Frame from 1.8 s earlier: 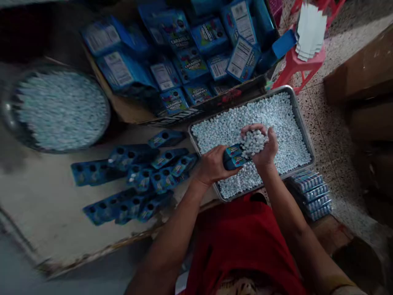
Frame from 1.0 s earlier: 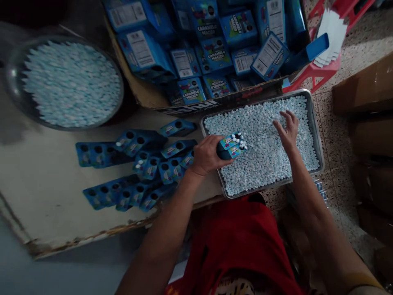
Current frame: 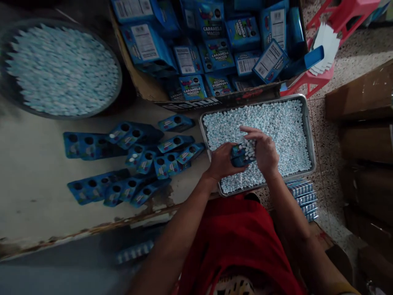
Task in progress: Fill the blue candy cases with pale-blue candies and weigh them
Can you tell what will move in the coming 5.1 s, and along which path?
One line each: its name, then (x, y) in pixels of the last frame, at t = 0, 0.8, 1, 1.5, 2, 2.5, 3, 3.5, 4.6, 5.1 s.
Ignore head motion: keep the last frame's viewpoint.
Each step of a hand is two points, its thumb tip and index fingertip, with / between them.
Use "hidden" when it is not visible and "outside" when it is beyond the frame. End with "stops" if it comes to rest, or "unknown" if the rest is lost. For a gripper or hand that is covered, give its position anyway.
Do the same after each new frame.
pair of blue candy cases: (239, 155) (240, 154) (229, 154) (234, 152) (242, 151) (230, 150) (231, 158) (235, 164) (183, 185) (183, 185)
left hand: (245, 162)/(236, 145) (243, 164)/(234, 145) (234, 162)/(224, 146) (233, 158)/(233, 144) (243, 156)/(236, 140) (241, 161)/(228, 140) (236, 166)/(224, 151) (242, 177)/(234, 156) (167, 197)/(151, 193) (143, 63)/(139, 26)
right hand: (270, 135)/(247, 139) (247, 165)/(252, 144) (264, 160)/(276, 153) (266, 134)/(252, 138) (284, 146)/(266, 146) (248, 122)/(253, 115) (253, 134)/(251, 140) (265, 121)/(260, 134) (178, 71)/(157, 34) unknown

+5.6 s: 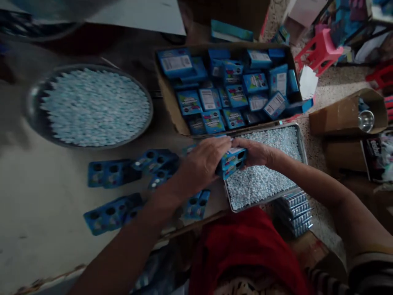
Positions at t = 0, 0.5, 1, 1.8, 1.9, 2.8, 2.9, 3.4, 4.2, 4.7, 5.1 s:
pair of blue candy cases: (232, 161) (235, 179) (264, 175) (252, 173) (251, 170) (236, 165) (239, 164) (244, 164) (249, 168) (237, 170) (239, 172)
left hand: (228, 165)/(234, 146) (240, 184)/(234, 172) (269, 184)/(263, 164) (255, 178)/(255, 163) (254, 177)/(254, 162) (240, 172)/(234, 160) (240, 172)/(235, 162) (246, 171)/(243, 158) (251, 175)/(247, 161) (236, 177)/(233, 163) (247, 181)/(238, 167)
right hand: (222, 141)/(227, 153) (276, 178)/(278, 169) unknown

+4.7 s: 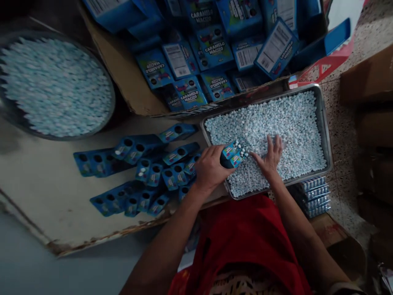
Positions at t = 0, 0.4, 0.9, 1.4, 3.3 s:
pair of blue candy cases: (233, 155) (230, 154) (255, 158) (249, 155) (231, 163)
left hand: (232, 163)/(227, 147) (243, 169)/(231, 151) (261, 172)/(252, 152) (253, 170)/(247, 152) (232, 186)/(212, 172)
right hand: (255, 150)/(269, 135) (258, 131)/(262, 128) (304, 143)/(292, 144) (285, 145)/(267, 148) (262, 136)/(262, 141)

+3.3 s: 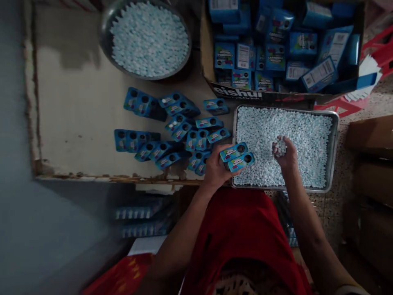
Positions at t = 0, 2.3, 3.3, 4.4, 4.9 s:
pair of blue candy cases: (237, 157) (95, 131) stops
blue candy case: (224, 8) outside (240, 119) (285, 171) (273, 172)
blue candy case: (275, 57) (274, 61) (282, 121) (300, 172) (284, 168)
left hand: (243, 167)/(232, 147) (223, 20)/outside (236, 109)/(236, 108) (288, 175)/(278, 155) (278, 185)/(278, 158)
right hand: (283, 134)/(279, 140) (274, 83)/(267, 61) (281, 137)/(284, 129) (296, 173)/(287, 167) (269, 166)/(262, 167)

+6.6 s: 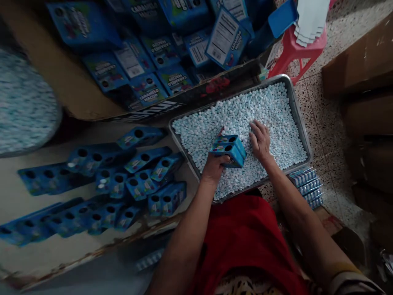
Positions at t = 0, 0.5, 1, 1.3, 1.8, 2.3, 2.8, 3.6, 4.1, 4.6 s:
blue candy case: (227, 154) (229, 154) (231, 155) (230, 158) (222, 157) (219, 155) (211, 159) (221, 162) (214, 157) (206, 161)
blue candy case: (230, 144) (229, 144) (229, 143) (228, 145) (218, 145) (216, 144) (208, 149) (218, 151) (211, 145) (202, 149)
right hand: (250, 133)/(248, 123) (257, 131)/(251, 126) (277, 131)/(264, 133) (275, 131)/(254, 137) (260, 126)/(232, 132) (264, 143)/(233, 149) (236, 151)/(247, 136) (249, 151)/(232, 160) (235, 123)/(245, 108) (236, 134)/(233, 140)

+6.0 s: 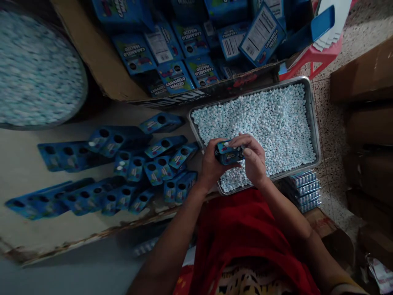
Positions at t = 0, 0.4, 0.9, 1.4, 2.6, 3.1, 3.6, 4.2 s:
blue candy case: (232, 157) (225, 152) (230, 157) (237, 161) (204, 154) (113, 155) outside outside
blue candy case: (229, 147) (223, 139) (229, 145) (236, 150) (192, 141) (91, 147) outside outside
left hand: (241, 163)/(225, 142) (231, 163)/(216, 132) (236, 170)/(224, 140) (246, 171)/(232, 146) (204, 170)/(170, 143) unknown
right hand: (241, 150)/(228, 150) (243, 150)/(249, 130) (255, 135)/(257, 137) (277, 122)/(261, 141) (266, 149)/(273, 138) (263, 146)/(270, 136) (256, 42)/(260, 46) (208, 29)/outside

